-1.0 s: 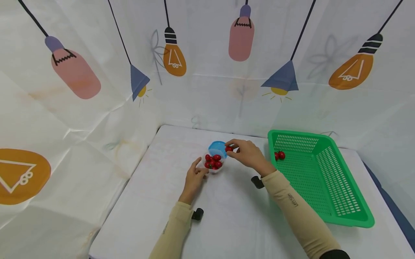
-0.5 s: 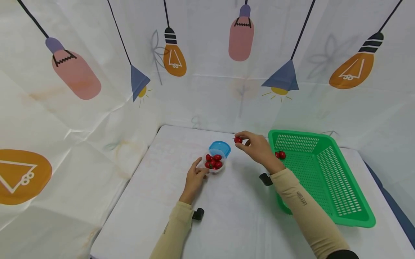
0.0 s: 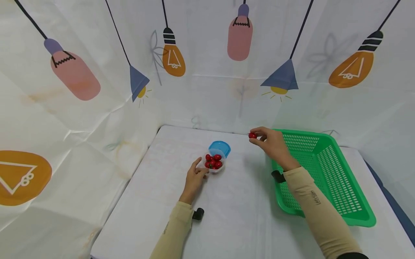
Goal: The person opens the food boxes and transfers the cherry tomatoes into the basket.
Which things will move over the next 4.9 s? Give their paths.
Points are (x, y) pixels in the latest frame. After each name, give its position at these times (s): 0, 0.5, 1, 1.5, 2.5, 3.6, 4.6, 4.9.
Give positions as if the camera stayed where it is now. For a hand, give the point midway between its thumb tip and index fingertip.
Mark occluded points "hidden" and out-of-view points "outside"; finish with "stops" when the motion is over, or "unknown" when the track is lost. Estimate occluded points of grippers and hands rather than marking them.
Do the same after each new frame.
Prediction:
red cherry tomato: (252, 135) (273, 133) (289, 139) (291, 148) (290, 154) stops
right hand: (252, 137) (274, 133) (289, 140) (292, 149) (291, 155) (287, 143) (257, 133) (249, 134)

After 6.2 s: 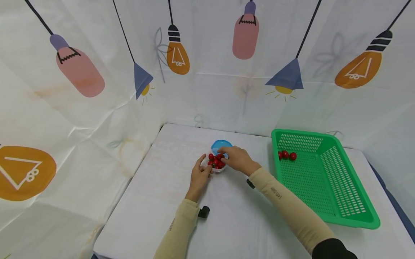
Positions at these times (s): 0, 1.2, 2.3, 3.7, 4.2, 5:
red cherry tomato: (220, 156) (220, 157) (218, 156) (221, 155) (228, 148) (255, 135)
right hand: (220, 157) (219, 159) (214, 162) (220, 157) (228, 150) (256, 136)

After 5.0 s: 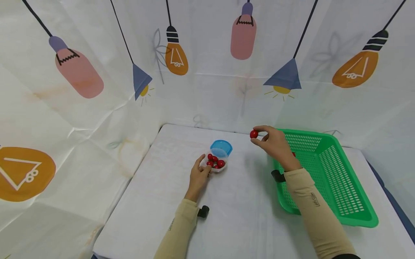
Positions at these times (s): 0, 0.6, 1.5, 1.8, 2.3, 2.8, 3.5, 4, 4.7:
red cherry tomato: (254, 135) (273, 135) (299, 147) (298, 151) (299, 153) (298, 156) stops
right hand: (254, 135) (275, 136) (301, 148) (300, 152) (301, 153) (301, 157) (296, 147) (280, 140) (242, 146)

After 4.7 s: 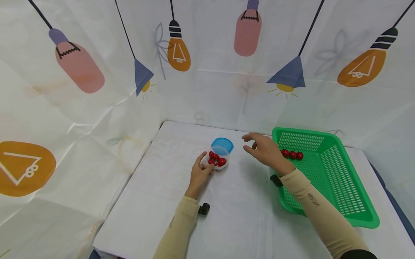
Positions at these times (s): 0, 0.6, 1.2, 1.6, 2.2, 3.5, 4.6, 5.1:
small red cherry tomato: hidden hidden hidden hidden (219, 159) (230, 147) (280, 127) (299, 131)
right hand: (244, 145) (225, 158) (219, 160) (221, 163) (219, 162) (229, 148) (282, 127) (302, 133)

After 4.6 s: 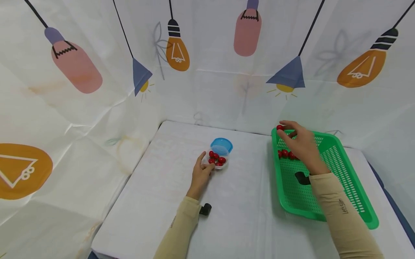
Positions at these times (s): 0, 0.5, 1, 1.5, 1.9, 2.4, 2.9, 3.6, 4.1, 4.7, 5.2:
small red cherry tomato: (280, 128) (299, 132) (306, 143) (307, 150) (307, 154) stops
right hand: (281, 128) (302, 133) (308, 144) (310, 152) (310, 155) (310, 156) (309, 152) (293, 137) (274, 134) (246, 135) (227, 145)

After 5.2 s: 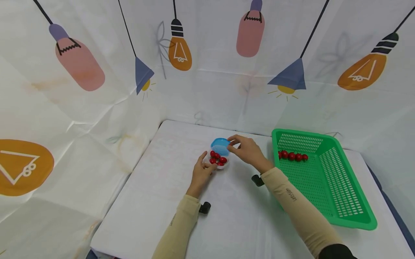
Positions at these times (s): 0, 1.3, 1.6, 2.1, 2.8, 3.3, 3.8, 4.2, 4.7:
red cherry tomato: (213, 154) (213, 154) (213, 155) (212, 155) (215, 152) (223, 145) (233, 141) (247, 134) (280, 134)
right hand: (228, 145) (213, 156) (212, 156) (211, 158) (214, 154) (222, 146) (233, 141) (248, 136) (281, 134)

